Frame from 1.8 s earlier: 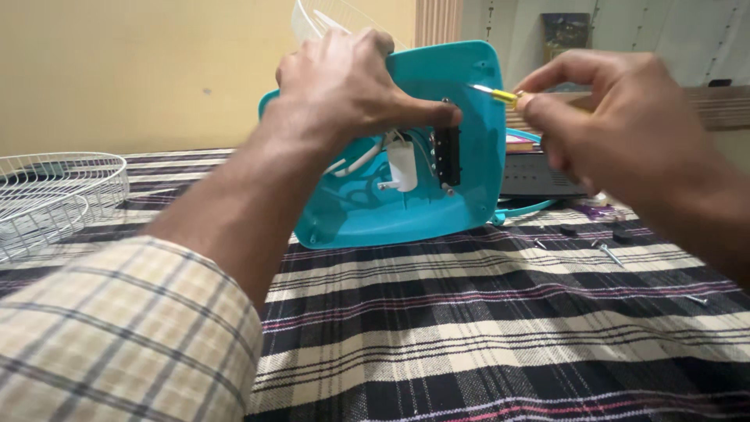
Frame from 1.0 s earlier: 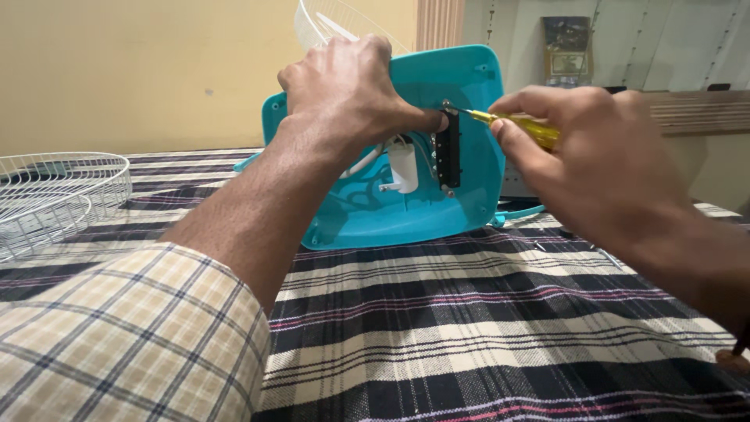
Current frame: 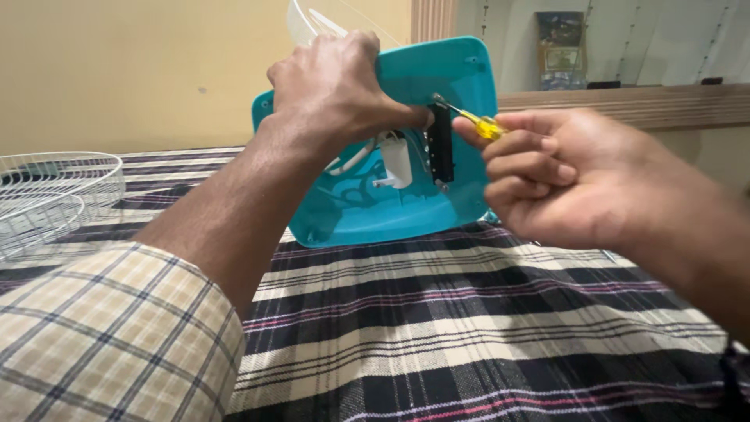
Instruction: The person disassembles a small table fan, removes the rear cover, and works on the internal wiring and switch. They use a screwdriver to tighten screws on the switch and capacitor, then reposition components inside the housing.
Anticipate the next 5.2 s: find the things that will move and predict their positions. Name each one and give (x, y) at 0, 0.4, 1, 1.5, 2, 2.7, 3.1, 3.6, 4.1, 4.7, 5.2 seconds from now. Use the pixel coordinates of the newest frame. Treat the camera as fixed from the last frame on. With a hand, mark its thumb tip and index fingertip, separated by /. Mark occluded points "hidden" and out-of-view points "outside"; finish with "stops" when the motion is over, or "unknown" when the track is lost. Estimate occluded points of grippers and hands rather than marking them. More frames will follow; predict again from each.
yellow screwdriver: (485, 127) (520, 94) (503, 116) (502, 118) (497, 116) (474, 127) (499, 116) (509, 111) (506, 112) (466, 116) (481, 124)
left hand: (429, 125)/(368, 71) (423, 128)/(371, 53) (423, 126)/(366, 62) (422, 125)/(366, 61) (422, 126)/(367, 68) (420, 120)/(366, 74) (418, 122)/(367, 62) (414, 121)/(364, 72) (416, 118)/(365, 67) (417, 117)/(366, 78) (418, 117)/(366, 77)
right hand: (512, 120)/(471, 131) (511, 100)/(526, 67) (486, 120)/(497, 110) (482, 125)/(494, 112) (479, 112)/(493, 106) (493, 114)/(514, 134) (525, 96)/(512, 118) (487, 113)/(498, 102) (489, 119)/(500, 108) (479, 113)/(494, 124) (504, 115)/(519, 127)

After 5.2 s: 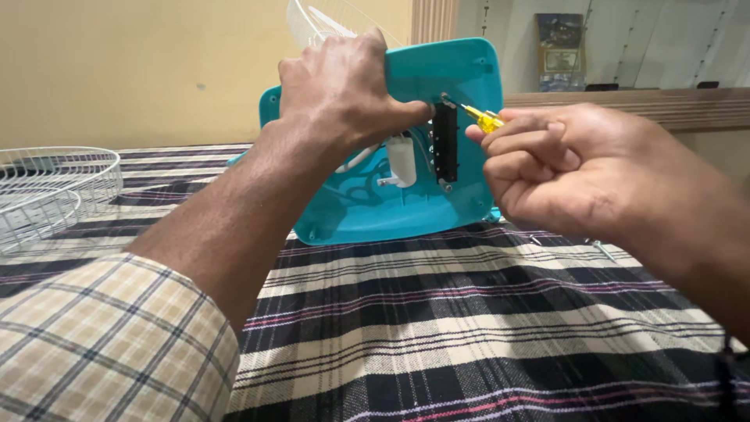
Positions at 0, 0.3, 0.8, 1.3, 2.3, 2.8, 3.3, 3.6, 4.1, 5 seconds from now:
yellow screwdriver: (487, 122) (512, 116) (512, 114) (508, 115) (487, 121) (543, 106) (515, 117) (515, 114) (486, 111) (504, 120)
left hand: (424, 114)/(372, 74) (427, 114)/(377, 57) (441, 118)/(372, 75) (435, 117)/(375, 67) (437, 116)/(378, 86) (442, 117)/(380, 68) (438, 114)/(378, 65) (438, 114)/(378, 63) (441, 114)/(380, 78) (440, 112)/(378, 77)
right hand: (511, 114)/(527, 125) (536, 101)/(500, 129) (494, 118)/(501, 102) (490, 115)/(491, 98) (513, 118)/(515, 131) (549, 89)/(525, 110) (508, 122)/(499, 109) (503, 119)/(492, 106) (501, 112)/(493, 105) (522, 96)/(499, 123)

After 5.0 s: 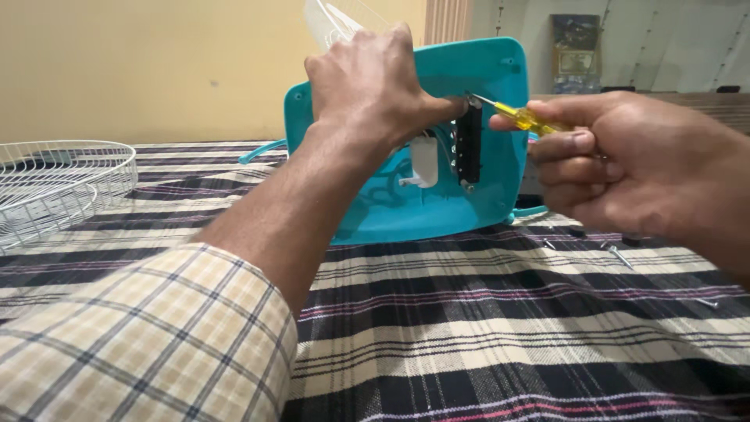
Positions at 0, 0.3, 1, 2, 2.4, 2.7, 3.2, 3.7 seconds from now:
yellow screwdriver: (525, 120) (530, 107) (516, 114) (490, 108) (513, 123) (541, 125) (503, 113) (502, 116)
right hand: (545, 96)/(519, 123) (550, 104)/(531, 109) (533, 106)/(512, 121) (493, 105)/(493, 116) (522, 101)/(506, 123) (534, 102)/(509, 131) (511, 123)/(503, 104) (511, 124)/(500, 105)

